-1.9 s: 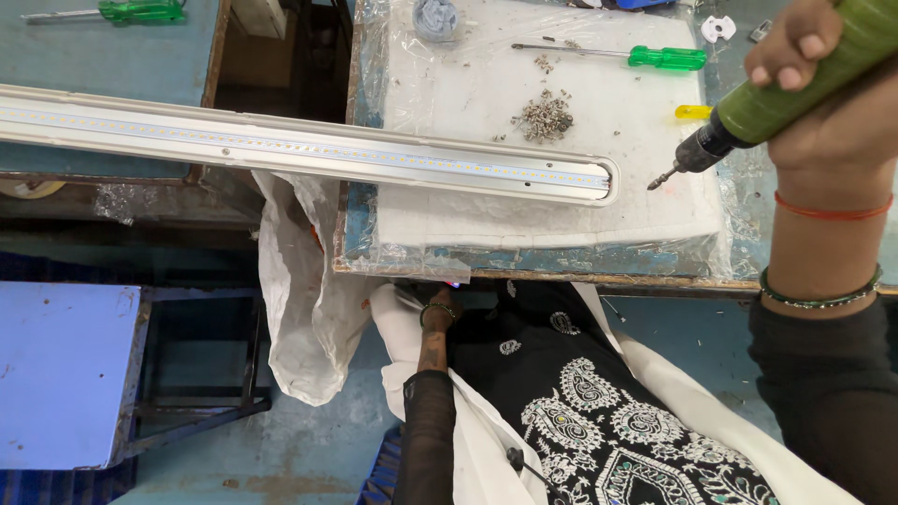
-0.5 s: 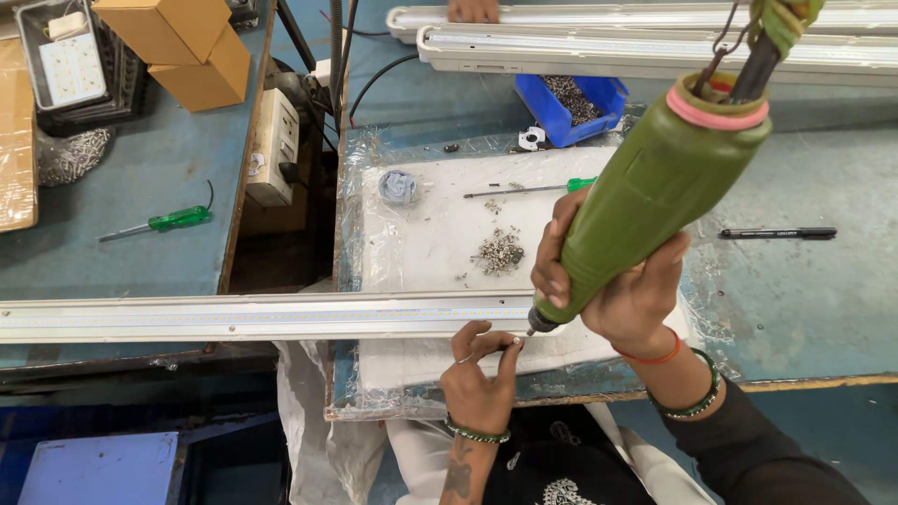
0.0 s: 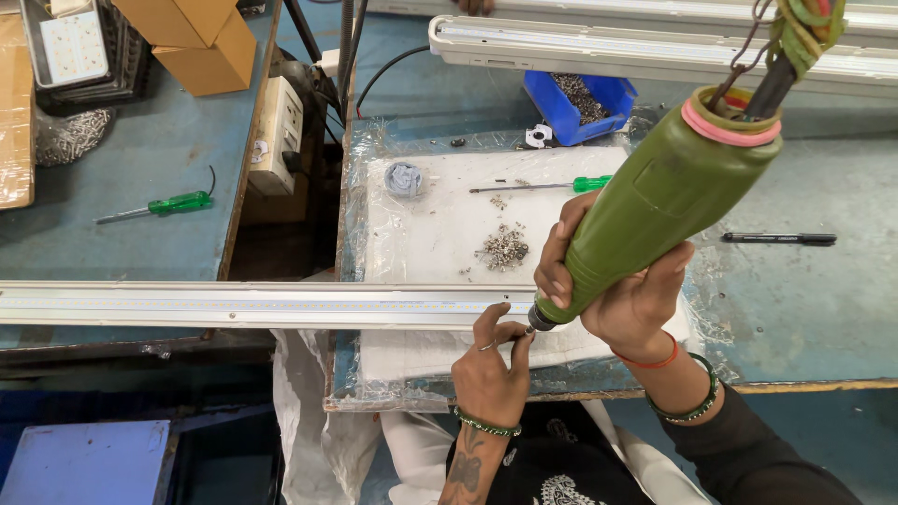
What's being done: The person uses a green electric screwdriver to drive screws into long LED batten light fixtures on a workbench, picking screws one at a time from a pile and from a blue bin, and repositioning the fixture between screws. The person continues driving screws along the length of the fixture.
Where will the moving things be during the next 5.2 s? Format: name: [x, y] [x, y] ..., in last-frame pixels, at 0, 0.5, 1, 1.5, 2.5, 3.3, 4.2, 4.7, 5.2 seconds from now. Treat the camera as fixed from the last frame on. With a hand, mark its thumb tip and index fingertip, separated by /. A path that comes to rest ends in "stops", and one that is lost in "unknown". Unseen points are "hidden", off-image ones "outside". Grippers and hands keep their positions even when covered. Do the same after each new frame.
green electric screwdriver: [652, 203] [595, 184] [578, 189] [616, 174] [635, 169] [629, 171] [627, 173] [629, 173] [644, 165]
small metal screw: [529, 331] [509, 301] hidden hidden [514, 306] [520, 305] [517, 303] stops
left hand: [528, 334]/[499, 304] [507, 304]/[481, 268] [504, 311]/[484, 267] [512, 308]/[507, 302] [511, 309]/[492, 284] [518, 307]/[501, 291] [520, 304]/[501, 286] [518, 304]/[504, 280] [514, 304]/[507, 286]
right hand: [708, 253]/[573, 233] [633, 224]/[536, 205] [608, 227]/[527, 203] [651, 216]/[553, 194] [677, 212]/[558, 197] [676, 216]/[554, 203] [669, 216]/[552, 202] [672, 218]/[554, 200] [689, 211]/[565, 199]

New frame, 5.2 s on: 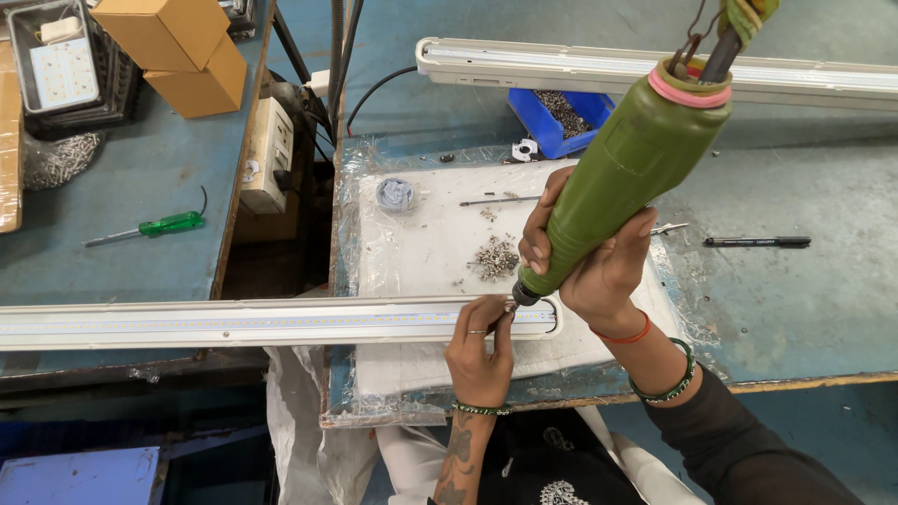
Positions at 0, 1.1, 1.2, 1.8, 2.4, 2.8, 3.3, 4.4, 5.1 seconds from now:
green electric screwdriver: [624, 175] [624, 177] [621, 179] [619, 181] [611, 187] [608, 191] [616, 188] [605, 197] [630, 170]
left hand: [507, 313]/[500, 296] [507, 313]/[497, 300] [507, 314]/[496, 302] [512, 314]/[497, 297] [514, 311]/[493, 292] [510, 311]/[483, 279] [508, 313]/[481, 283] [519, 311]/[486, 277] [497, 310]/[492, 294]
right hand: [668, 217]/[553, 209] [663, 225]/[550, 210] [662, 226]/[550, 209] [665, 227]/[548, 212] [653, 232]/[541, 213] [647, 237]/[542, 212] [654, 233]/[548, 210] [637, 244]/[540, 217] [651, 217]/[553, 199]

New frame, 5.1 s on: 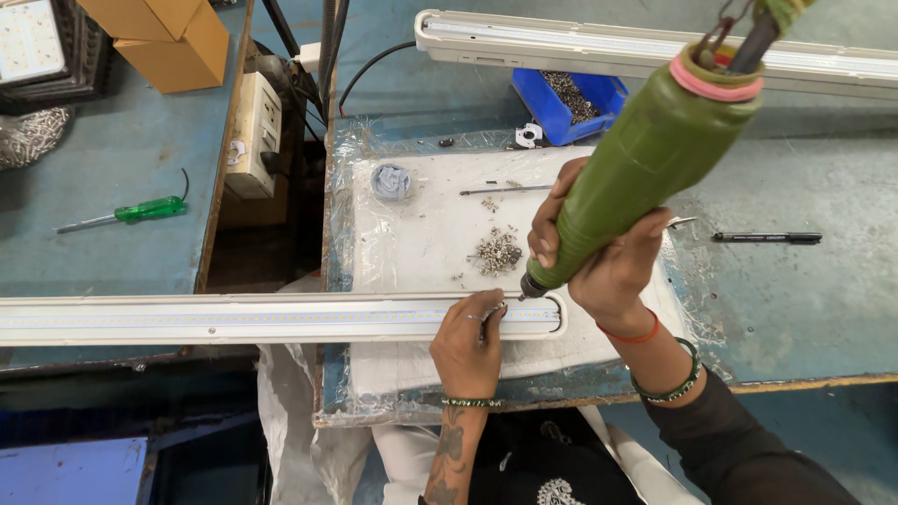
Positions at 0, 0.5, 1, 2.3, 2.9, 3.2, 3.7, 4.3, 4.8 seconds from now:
green electric screwdriver: [645, 163] [662, 121] hidden [602, 87] stops
long white LED batten fixture: [255, 318] [266, 309] [213, 316] [391, 323] [396, 321] [381, 320] [361, 313] stops
small metal screw: hidden hidden hidden [554, 348] [651, 315] [631, 312] [607, 307] stops
left hand: [498, 306]/[494, 290] [451, 298]/[448, 286] [370, 275]/[360, 275] [545, 352]/[521, 326] [589, 359]/[564, 304] [566, 362]/[541, 294] [593, 370]/[577, 315] [599, 349]/[590, 313] [600, 350]/[591, 315]
right hand: [678, 220]/[565, 194] [689, 189]/[583, 167] [551, 296]/[588, 189] [568, 358]/[563, 342] [653, 328]/[650, 312] [646, 328]/[640, 313] [623, 326]/[612, 307] [627, 320]/[617, 309] [633, 326]/[617, 309]

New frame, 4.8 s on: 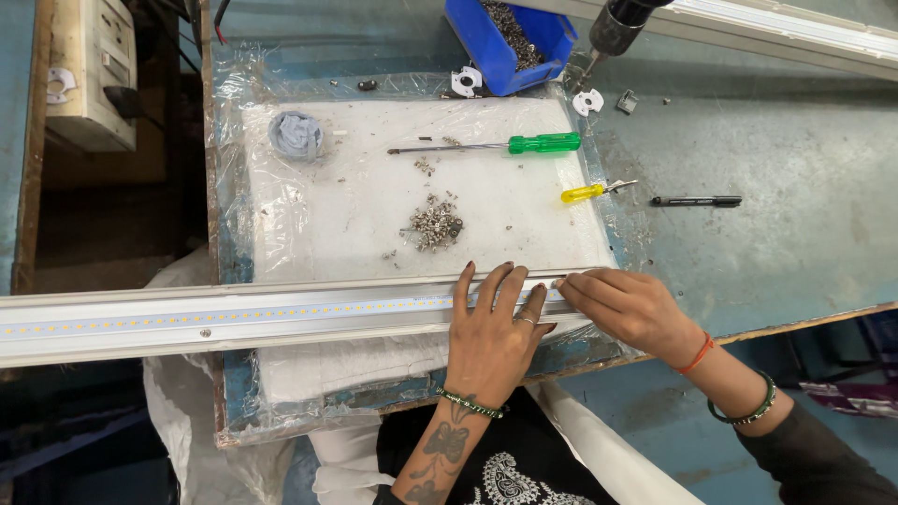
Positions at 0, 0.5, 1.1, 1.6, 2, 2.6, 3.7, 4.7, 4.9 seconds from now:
green electric screwdriver: [624, 17] [624, 17] [624, 17] [624, 17] [624, 17] hidden hidden outside outside
small metal screw: [556, 285] [559, 281] [556, 282] [560, 280] [561, 275] [560, 276] hidden [551, 261] [551, 261]
left hand: [545, 326]/[537, 290] [547, 325]/[538, 289] [548, 324]/[538, 289] [551, 321]/[550, 279] [549, 316]/[551, 273] [548, 316]/[550, 271] [544, 305]/[547, 261] stops

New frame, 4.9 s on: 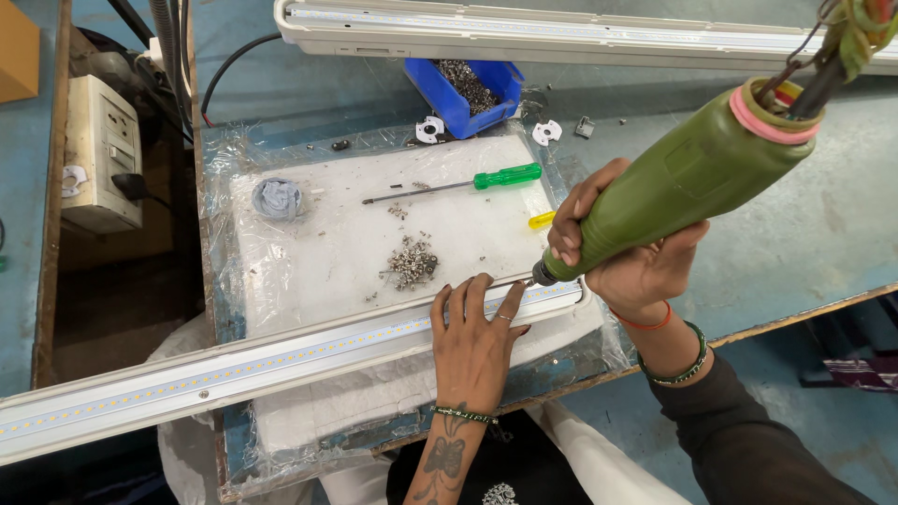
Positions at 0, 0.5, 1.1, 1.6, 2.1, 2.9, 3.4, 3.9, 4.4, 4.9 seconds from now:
green electric screwdriver: [679, 181] [678, 184] [673, 186] [690, 178] [706, 162] [623, 127] [651, 110] [579, 147] [561, 123] [566, 166]
long white LED batten fixture: [255, 366] [255, 367] [253, 370] [253, 367] [254, 371] outside [84, 400] [104, 392] stops
small metal screw: [528, 286] [528, 286] [528, 286] [528, 286] hidden hidden [399, 303] [422, 337] [385, 342] [376, 383]
left hand: [525, 328]/[518, 283] [525, 327]/[513, 282] [525, 329]/[496, 272] [527, 325]/[505, 286] [528, 287]/[518, 280] [404, 293]/[397, 291] [392, 316]/[391, 302] [420, 344]/[415, 331] [383, 344]/[377, 340] [376, 382]/[368, 373]
right hand: [721, 231]/[591, 218] [713, 239]/[587, 223] [701, 227]/[578, 216] [716, 228]/[581, 211] [769, 208]/[615, 195] [670, 152]/[579, 171] [734, 143]/[590, 163] [659, 182]/[516, 193] [604, 191]/[461, 218] [614, 225]/[515, 207]

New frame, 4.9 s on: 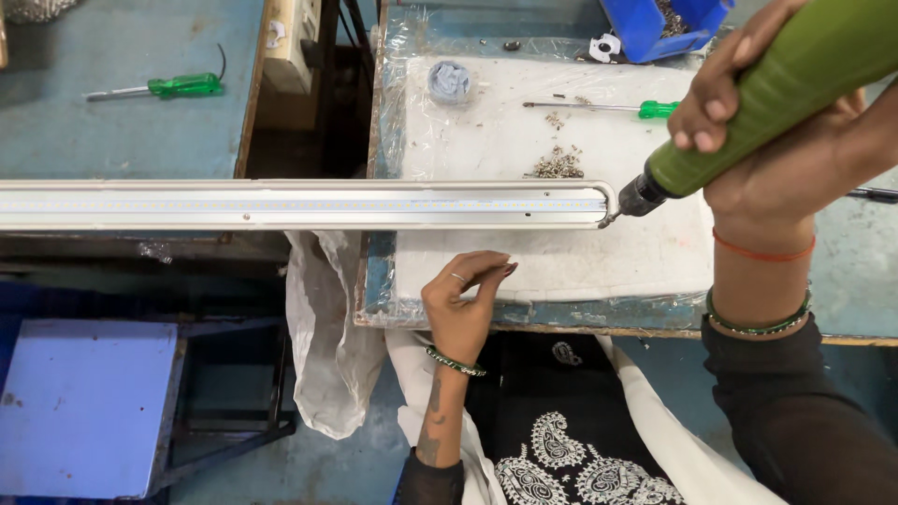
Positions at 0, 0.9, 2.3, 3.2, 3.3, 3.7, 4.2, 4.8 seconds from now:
green electric screwdriver: [800, 81] [849, 35] [853, 33] [879, 24] [873, 25] [866, 40] [851, 40] [828, 45]
small metal screw: [509, 264] [580, 243] [577, 228] [577, 228] [577, 227] [574, 224] [572, 221] [570, 217]
left hand: [506, 265]/[502, 255] [571, 246]/[555, 226] [575, 229]/[560, 203] [574, 231]/[556, 204] [576, 231]/[554, 203] [574, 226]/[552, 200] [570, 225]/[553, 192] [569, 221]/[539, 185]
right hand: outside/[743, 102] outside/[713, 133] [890, 115]/[710, 95] outside/[703, 115] outside/[703, 120] outside/[697, 122] [879, 126]/[691, 110] [853, 126]/[698, 91]

